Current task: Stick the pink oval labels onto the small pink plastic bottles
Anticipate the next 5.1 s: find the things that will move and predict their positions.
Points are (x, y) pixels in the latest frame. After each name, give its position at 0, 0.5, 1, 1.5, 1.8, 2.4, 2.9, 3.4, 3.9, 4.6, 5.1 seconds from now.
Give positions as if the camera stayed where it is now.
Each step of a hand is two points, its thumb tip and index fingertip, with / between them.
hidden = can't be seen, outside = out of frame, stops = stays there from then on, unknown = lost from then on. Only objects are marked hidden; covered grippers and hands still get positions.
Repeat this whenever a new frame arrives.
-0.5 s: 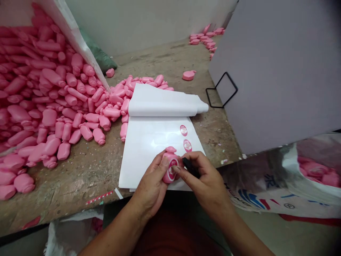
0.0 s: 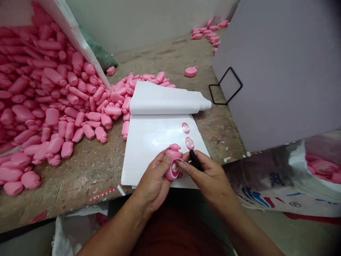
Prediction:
pink oval label: (175, 168) (188, 172) (179, 173) (176, 169) (176, 166) stops
black pen-like tweezers: (196, 161) (212, 156) (197, 163) (192, 159) (193, 157) (190, 157) (191, 156) (190, 156) (190, 155) (186, 158) (185, 161)
left hand: (174, 152)/(178, 148) (165, 150)/(172, 147) (166, 152)/(174, 148) (164, 151)/(172, 145) stops
right hand: (177, 161)/(180, 166) (195, 160)/(200, 164) (178, 162)/(185, 153) (175, 159)/(185, 149) (174, 158)/(185, 146) (173, 157)/(183, 147) (173, 156)/(183, 147) (173, 156)/(182, 147) (174, 156)/(183, 148) (173, 157)/(177, 148) (173, 157)/(175, 144)

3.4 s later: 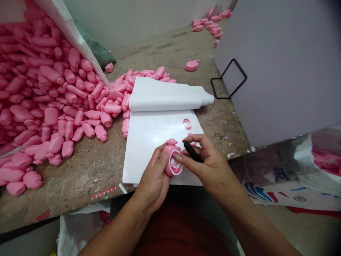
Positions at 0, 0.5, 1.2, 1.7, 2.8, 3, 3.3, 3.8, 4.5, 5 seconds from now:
small pink plastic bottle: (172, 159) (172, 158) (171, 157) (173, 158) (175, 168) (149, 179) hidden hidden hidden hidden
pink oval label: (176, 163) (176, 163) (175, 161) (176, 163) (175, 167) (149, 186) hidden hidden hidden hidden
black pen-like tweezers: (192, 152) (193, 151) (188, 154) (188, 158) (196, 149) (197, 153) (208, 152) (225, 150) (208, 138) (208, 136)
small pink plastic bottle: (101, 132) (101, 132) (101, 132) (101, 132) (101, 132) (101, 132) (101, 132) (94, 128) (193, 152) (194, 154)
left hand: (167, 146)/(173, 142) (167, 146)/(174, 143) (167, 146)/(173, 142) (167, 147)/(174, 141) (187, 169)/(184, 150) (150, 179)/(156, 171) (83, 178)/(91, 167) (99, 126)/(100, 125) (192, 155)/(198, 146) (192, 156)/(196, 146)
right hand: (174, 153)/(183, 143) (176, 153)/(185, 145) (175, 153)/(179, 144) (175, 154)/(176, 140) (177, 152)/(181, 150) (177, 152)/(181, 151) unknown

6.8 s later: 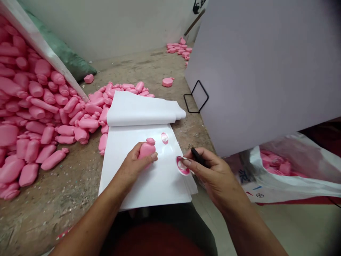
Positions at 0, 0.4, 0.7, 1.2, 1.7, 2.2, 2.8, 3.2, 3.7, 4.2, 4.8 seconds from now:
black pen-like tweezers: (199, 158) (166, 170) (164, 174) (159, 179) (169, 177) (164, 180) (166, 178) (169, 180) (161, 186) (166, 185) (163, 183)
small pink plastic bottle: (147, 150) (142, 178) (130, 177) (126, 175) (126, 179) (126, 178) (134, 185) (133, 185) (122, 181) (126, 183) (131, 185)
pink oval label: (183, 166) (152, 183) (148, 186) (149, 195) (142, 189) (148, 189) (152, 189) (148, 186) (139, 189) (145, 191) (143, 193)
left hand: (158, 153)/(155, 147) (139, 161)/(147, 159) (141, 172)/(139, 159) (145, 178)/(134, 159) (143, 177)/(135, 163) (141, 173)/(132, 161) (154, 192)/(143, 167) (132, 168)/(138, 163) (140, 182)/(131, 163) (145, 181)/(135, 162) (124, 165)/(137, 162)
right hand: (181, 159)/(184, 160) (153, 171)/(162, 158) (150, 179)/(157, 161) (146, 186)/(153, 172) (152, 181)/(155, 176) (145, 181)/(153, 188) (151, 176)/(161, 186) (153, 179)/(162, 190) (141, 187)/(141, 186) (144, 187)/(153, 192) (144, 184)/(153, 191)

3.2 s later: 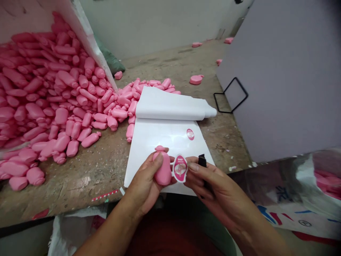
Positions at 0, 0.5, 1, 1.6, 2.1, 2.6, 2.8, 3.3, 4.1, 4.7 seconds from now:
black pen-like tweezers: (203, 166) (192, 171) (198, 172) (195, 169) (188, 168) stops
small pink plastic bottle: (163, 167) (153, 162) (157, 164) (161, 167) stops
pink oval label: (180, 169) (168, 172) (174, 175) (173, 175) (168, 174) stops
left hand: (164, 151)/(166, 150) (170, 165)/(159, 149) (176, 165)/(163, 149) (157, 147)/(165, 150) (153, 145)/(170, 151) (154, 147)/(169, 152) stops
right hand: (187, 162)/(194, 175) (173, 168)/(170, 170) (175, 170)/(181, 177) (177, 166)/(181, 176) (169, 165)/(172, 176) stops

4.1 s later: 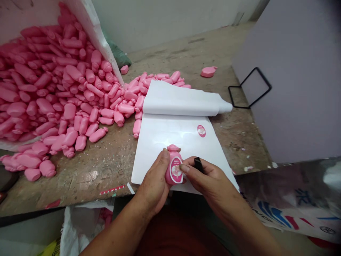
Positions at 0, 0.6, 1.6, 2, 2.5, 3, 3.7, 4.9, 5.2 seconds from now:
black pen-like tweezers: (199, 166) (199, 165) (196, 166) (198, 168) (202, 171) (203, 174) (199, 163) (218, 141) (222, 134)
small pink plastic bottle: (174, 165) (173, 166) (173, 166) (172, 164) (180, 155) (176, 158) (175, 163) hidden hidden
pink oval label: (176, 171) (177, 171) (174, 170) (176, 166) (183, 162) (175, 162) (176, 168) hidden hidden
left hand: (164, 147)/(178, 149) (165, 146)/(179, 150) (167, 148)/(176, 149) (185, 170)/(178, 151) (184, 184)/(185, 153) (178, 156)/(180, 158) (192, 174)/(183, 162) (111, 188)/(116, 176) (194, 144)/(197, 138)
right hand: (178, 162)/(181, 172) (178, 163)/(182, 173) (177, 163)/(181, 173) (179, 164)/(181, 171) (186, 165)/(186, 164) (182, 169)/(177, 165) (176, 160)/(177, 154) (213, 140)/(209, 142) (214, 131)/(211, 131)

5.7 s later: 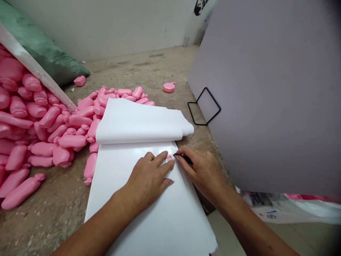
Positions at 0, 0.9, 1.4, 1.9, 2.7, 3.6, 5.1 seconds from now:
black pen-like tweezers: (184, 158) (182, 159) (183, 159) (179, 160) (186, 177) (181, 157) hidden
pink oval label: (169, 160) (169, 160) (169, 160) (169, 160) (169, 162) (168, 162) (152, 249)
left hand: (170, 179)/(172, 164) (171, 180)/(172, 165) (169, 180)/(167, 164) (168, 180)/(165, 158) (169, 180)/(163, 152) (168, 181)/(166, 165) unknown
right hand: (178, 156)/(176, 157) (176, 155)/(176, 158) (176, 156)/(174, 157) (172, 154)/(176, 160) (174, 170)/(169, 159) (176, 154)/(175, 154) (158, 239)/(165, 231)

